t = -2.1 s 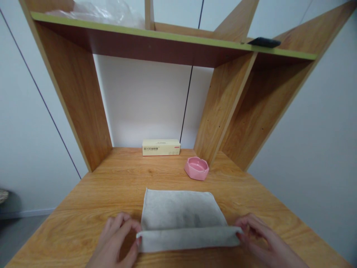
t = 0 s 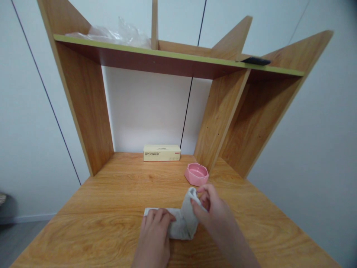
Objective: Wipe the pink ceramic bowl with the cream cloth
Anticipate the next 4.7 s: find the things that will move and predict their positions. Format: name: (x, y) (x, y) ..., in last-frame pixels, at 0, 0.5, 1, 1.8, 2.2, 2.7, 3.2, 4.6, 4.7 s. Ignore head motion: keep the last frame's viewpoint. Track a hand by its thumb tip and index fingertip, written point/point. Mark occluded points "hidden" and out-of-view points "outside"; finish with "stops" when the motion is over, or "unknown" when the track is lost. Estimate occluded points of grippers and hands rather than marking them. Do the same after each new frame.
cream cloth: (182, 222) (160, 220) (183, 215) (208, 197) stops
left hand: (161, 234)/(176, 223) (130, 231)/(143, 220) unknown
right hand: (194, 201)/(197, 197) (173, 208)/(165, 198) (200, 209)/(198, 199) (168, 187)/(164, 182) (202, 168)/(203, 169) (169, 178)/(157, 180) (173, 177)/(159, 179) stops

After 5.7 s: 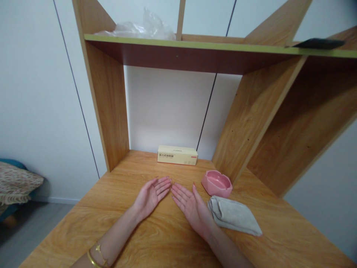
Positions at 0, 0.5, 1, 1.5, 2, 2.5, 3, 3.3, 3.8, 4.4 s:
left hand: (159, 181)/(168, 178) (164, 183)/(169, 185) (165, 183)/(170, 187) (165, 184)/(170, 188) (166, 184)/(171, 188) (167, 185)/(172, 189) (165, 184)/(170, 188) (165, 184)/(170, 188) (166, 184)/(170, 192) (187, 229)/(181, 239)
right hand: (192, 184)/(176, 185) (194, 183)/(175, 190) (194, 184)/(177, 190) (193, 183)/(175, 191) (193, 184)/(175, 192) (192, 185)/(175, 192) (192, 184)/(176, 191) (192, 185)/(176, 192) (191, 184)/(175, 192) (225, 183)/(225, 185)

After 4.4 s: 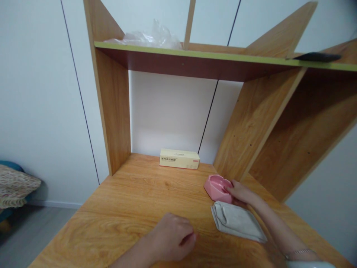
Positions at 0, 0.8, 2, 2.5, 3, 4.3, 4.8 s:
cream cloth: (238, 222) (238, 222) (239, 221) (151, 193) (141, 197) stops
pink ceramic bowl: (219, 188) (148, 173) stops
left hand: (192, 236)/(186, 246) (188, 245)/(191, 248) (192, 249)/(186, 254) unknown
right hand: (228, 188)/(227, 189) (152, 170)/(154, 167) (226, 218)/(219, 217) (144, 190)/(142, 188) (149, 189)/(154, 190) (186, 196)/(188, 211) (186, 196)/(186, 210)

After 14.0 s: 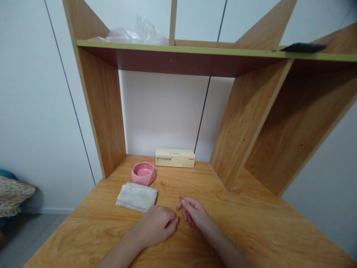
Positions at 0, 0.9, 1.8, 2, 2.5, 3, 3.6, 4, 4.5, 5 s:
cream cloth: (137, 197) (137, 197) (133, 197) (143, 200) (189, 205) (189, 205) (185, 204) (195, 199) (204, 159) (198, 189)
pink ceramic bowl: (143, 173) (143, 173) (143, 173) (143, 173) (143, 174) (144, 174) (151, 177) (160, 182) (168, 186) (166, 184)
left hand: (176, 220)/(172, 230) (176, 219)/(173, 230) (155, 182)/(153, 193) (152, 183)/(150, 193) (144, 177)/(144, 182) (144, 180)/(143, 176) (150, 186)/(150, 183) (159, 192)/(159, 191) (167, 200)/(167, 200) (167, 199)/(166, 201)
right hand: (180, 197)/(178, 209) (180, 197)/(177, 209) (151, 200)/(153, 203) (159, 204)/(161, 208) (202, 205)/(207, 208) (200, 204)/(205, 204) (187, 207)/(189, 199) (203, 186)/(201, 186) (208, 164)/(207, 162) (186, 193)/(182, 186)

